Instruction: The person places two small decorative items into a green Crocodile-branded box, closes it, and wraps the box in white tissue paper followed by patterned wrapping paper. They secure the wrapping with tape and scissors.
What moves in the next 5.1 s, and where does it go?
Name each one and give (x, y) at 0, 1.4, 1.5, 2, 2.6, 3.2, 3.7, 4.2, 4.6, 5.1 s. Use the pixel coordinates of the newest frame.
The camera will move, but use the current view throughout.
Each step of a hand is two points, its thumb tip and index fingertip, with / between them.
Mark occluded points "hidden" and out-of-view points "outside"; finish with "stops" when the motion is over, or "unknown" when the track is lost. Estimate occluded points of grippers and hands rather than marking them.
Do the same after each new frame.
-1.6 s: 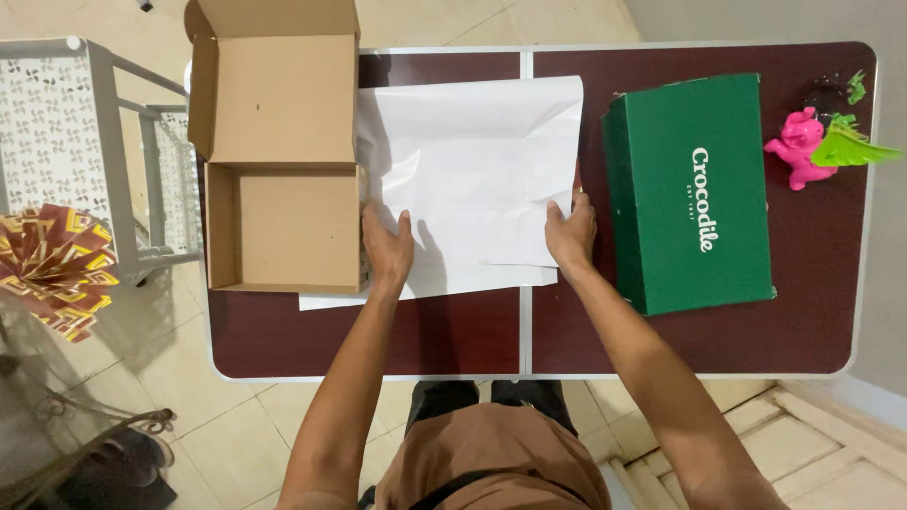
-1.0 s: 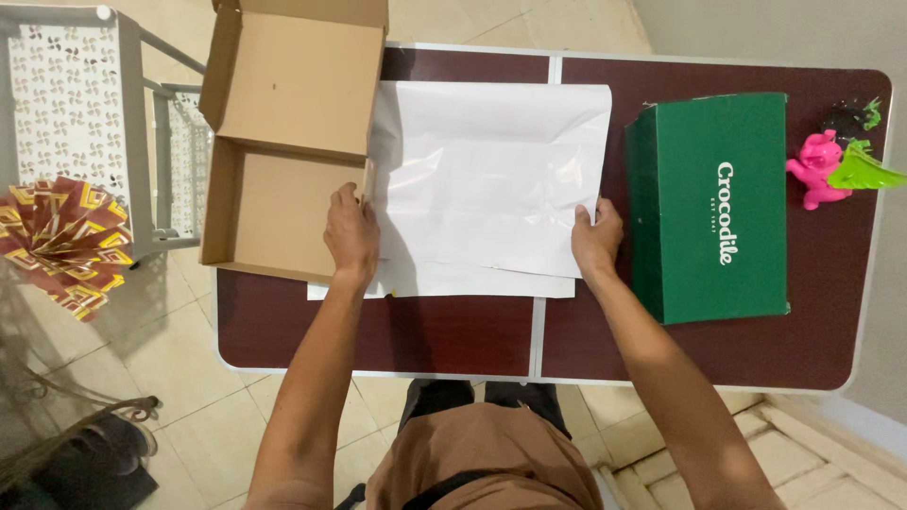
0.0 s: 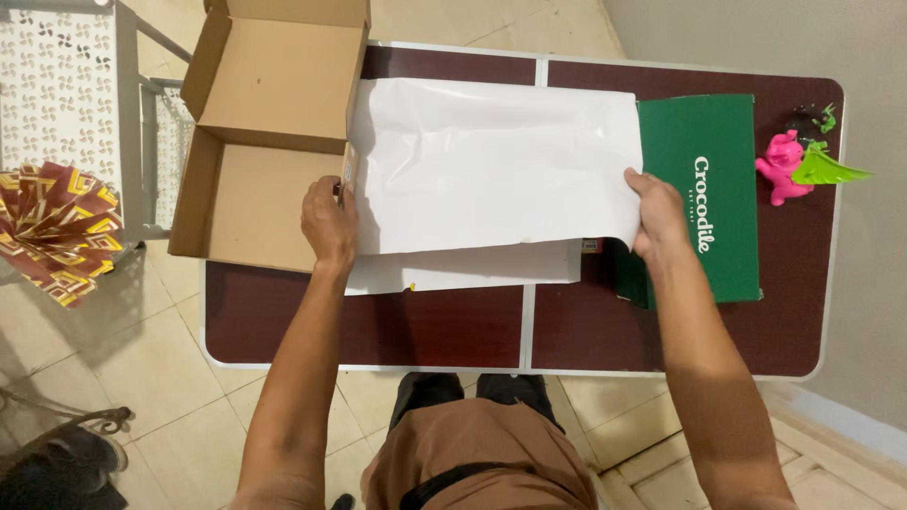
open brown cardboard box: (272, 135) (280, 144) (277, 146) (261, 145) (261, 145) (261, 145) (261, 145) (248, 131) (248, 127) (240, 136)
orange patterned wrapping paper with white back: (496, 166) (563, 141) (566, 177) (571, 260) (648, 219) (672, 220) (685, 217) stops
white-backed paper sheet with yellow pattern: (461, 268) (461, 268) (461, 268) (461, 268) (461, 268) (461, 268) (461, 268) (421, 212) (392, 154) (351, 135)
left hand: (346, 190)/(339, 186) (367, 192)/(349, 181) (374, 193)/(360, 185) (355, 146)/(356, 131) (528, 218)/(528, 207) (552, 209)/(539, 210) (356, 202)/(322, 187) (330, 193)/(324, 204) (336, 189)/(328, 197) (332, 201)/(325, 210)
right hand: (629, 169)/(615, 170) (841, 61)/(787, 57) (840, 95)/(790, 105) outside/(889, 203) (795, 334)/(786, 327) (664, 220)/(688, 191) (478, 173)/(474, 136) (495, 143)/(516, 123) (467, 145)/(492, 140) (367, 196)/(374, 184)

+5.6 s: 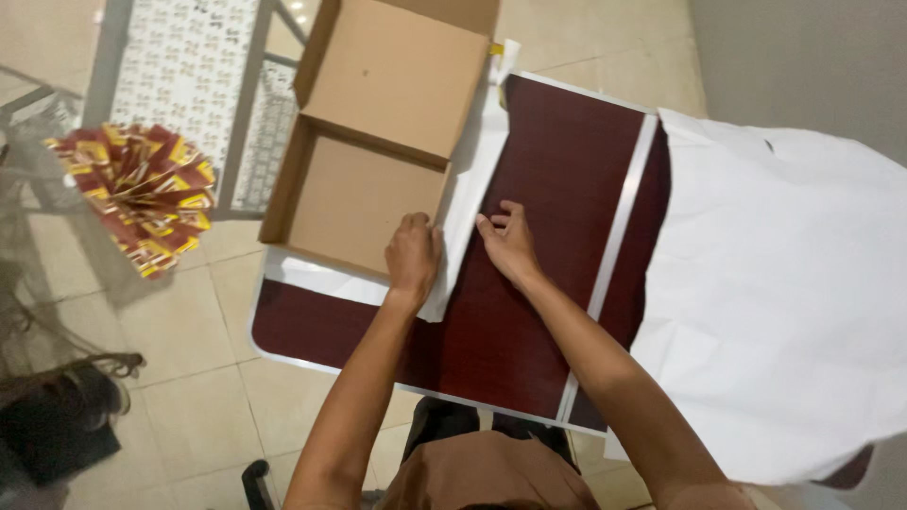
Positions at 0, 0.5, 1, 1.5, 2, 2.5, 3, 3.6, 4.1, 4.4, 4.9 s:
open brown cardboard box: (377, 144) (420, 138) stops
green Crocodile shoebox: hidden hidden hidden hidden (825, 201) (825, 201) (825, 201) (727, 301) (656, 373) (676, 371) (705, 379)
orange patterned wrapping paper with white back: (777, 297) (777, 297) (728, 296) (696, 291) (636, 278) (631, 272) (642, 275) (655, 265) (705, 233) (689, 204) (680, 200)
left hand: (436, 226)/(427, 222) (617, 236)/(621, 191) (601, 217)/(671, 217) (559, 266)/(609, 256) (499, 351)/(538, 324) (513, 342)/(553, 316) (512, 345)/(558, 316) (530, 348)/(577, 312) (602, 330)/(648, 286) (621, 319)/(659, 272) (605, 294)/(640, 248)
right hand: (479, 216)/(504, 201) (720, 242)/(747, 217) (776, 320)/(844, 308) (720, 307)/(775, 277) (801, 277)/(835, 249) (798, 351)/(782, 327) (752, 335)/(734, 328) (705, 324)/(693, 304) (690, 348)/(694, 330) (685, 346)/(693, 324) (704, 365)/(696, 341)

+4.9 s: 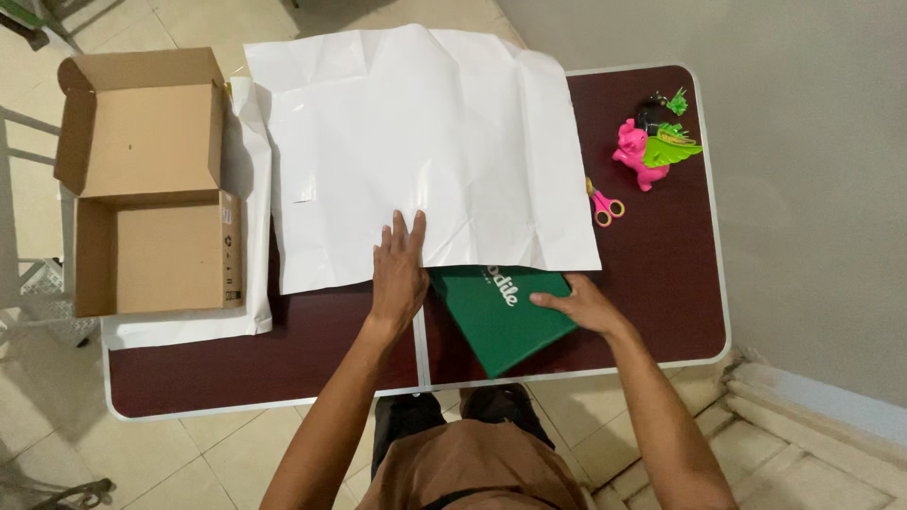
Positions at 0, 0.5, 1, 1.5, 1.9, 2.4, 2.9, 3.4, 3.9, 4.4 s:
green Crocodile shoebox: (503, 309) (496, 309) (525, 345) (542, 340) (568, 362) (683, 372) (538, 275) (372, 218) (354, 205) (368, 222)
orange patterned wrapping paper with white back: (421, 159) (424, 158) (422, 156) (419, 157) (416, 156) (414, 186) (386, 228) (359, 235) stops
left hand: (409, 266)/(417, 214) (411, 258)/(416, 211) (421, 256)/(425, 208) (420, 271)/(423, 225) (409, 258)/(406, 210) (412, 297)/(416, 258) (424, 352)/(422, 300) (382, 300)/(380, 283) (390, 277)/(376, 247) (397, 291)/(382, 258)
right hand: (532, 298)/(533, 279) (500, 355)/(534, 269) (599, 408)/(575, 321) (632, 349)/(642, 335) (650, 385)/(645, 357) (779, 420)/(752, 395) (615, 321)/(596, 298) (439, 306)/(448, 298) (413, 330)/(420, 336) (466, 283)/(482, 276)

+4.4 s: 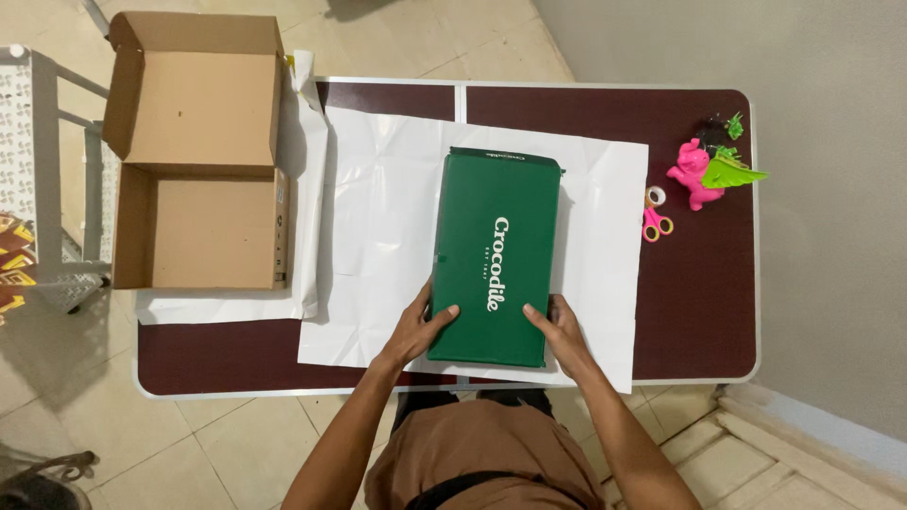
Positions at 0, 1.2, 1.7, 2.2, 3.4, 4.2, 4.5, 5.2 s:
green Crocodile shoebox: (497, 259) (531, 244) (594, 239) stops
orange patterned wrapping paper with white back: (418, 248) (418, 248) (418, 248) (425, 241) (490, 231) (485, 224) (491, 230) (499, 211)
left hand: (457, 308)/(435, 272) (469, 299)/(443, 267) (393, 278)/(370, 265) (328, 299)/(291, 294) (511, 319)/(512, 284) (521, 306)/(499, 276) (524, 319)/(508, 268) (521, 268)/(511, 238)
right hand: (525, 305)/(533, 296) (536, 287)/(546, 271) (626, 274)/(655, 260) (626, 273)/(632, 271) (581, 263)/(591, 238) (574, 262)/(576, 239) (546, 266)/(544, 244) (559, 242)/(559, 218)

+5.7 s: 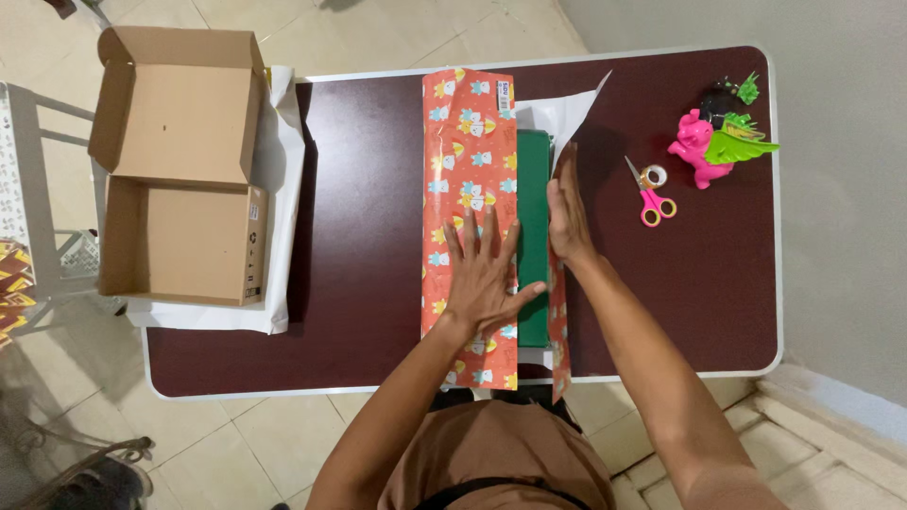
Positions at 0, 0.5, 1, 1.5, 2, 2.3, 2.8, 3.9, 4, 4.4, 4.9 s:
orange patterned wrapping paper with white back: (473, 205) (470, 199) (482, 206) (484, 206) (485, 210) (487, 212) stops
left hand: (547, 287)/(514, 219) (552, 296)/(528, 223) (550, 292)/(511, 220) (515, 272)/(516, 219) (523, 271)/(520, 222) (519, 270)/(520, 222) stops
right hand: (554, 179)/(568, 139) (614, 132)/(580, 121) (511, 137)/(519, 114) (534, 165)/(545, 118) (521, 341)/(551, 279) (535, 350)/(539, 296) (482, 362)/(499, 316) (517, 286)/(521, 246) (517, 285)/(520, 246) (590, 226)/(605, 208) (640, 193)/(652, 180)

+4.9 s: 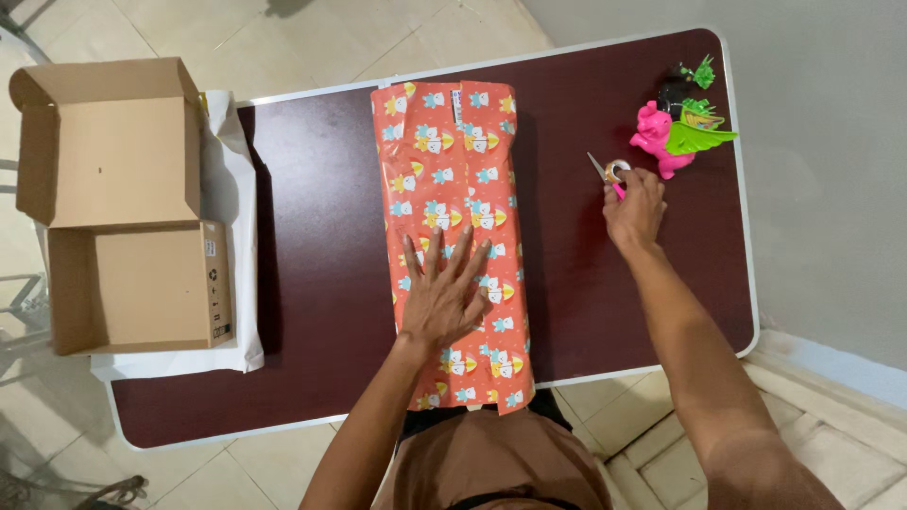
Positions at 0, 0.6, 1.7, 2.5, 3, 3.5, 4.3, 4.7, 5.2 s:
small tape roll: (618, 171) (513, 237) (468, 260) (468, 266) stops
left hand: (483, 289)/(484, 241) (479, 290)/(481, 241) (471, 277)/(462, 262) (479, 281)/(465, 259) (481, 280)/(465, 263) (482, 281)/(468, 259) (481, 281)/(469, 253) (480, 283)/(470, 261) (481, 281)/(469, 266)
right hand: (608, 190)/(619, 176) (516, 252)/(518, 243) (470, 272)/(476, 262) (470, 250)/(469, 248) (481, 242)/(474, 236) (480, 260)/(474, 251) (482, 260)/(478, 250) (483, 265)/(480, 248) (482, 264)/(473, 252)

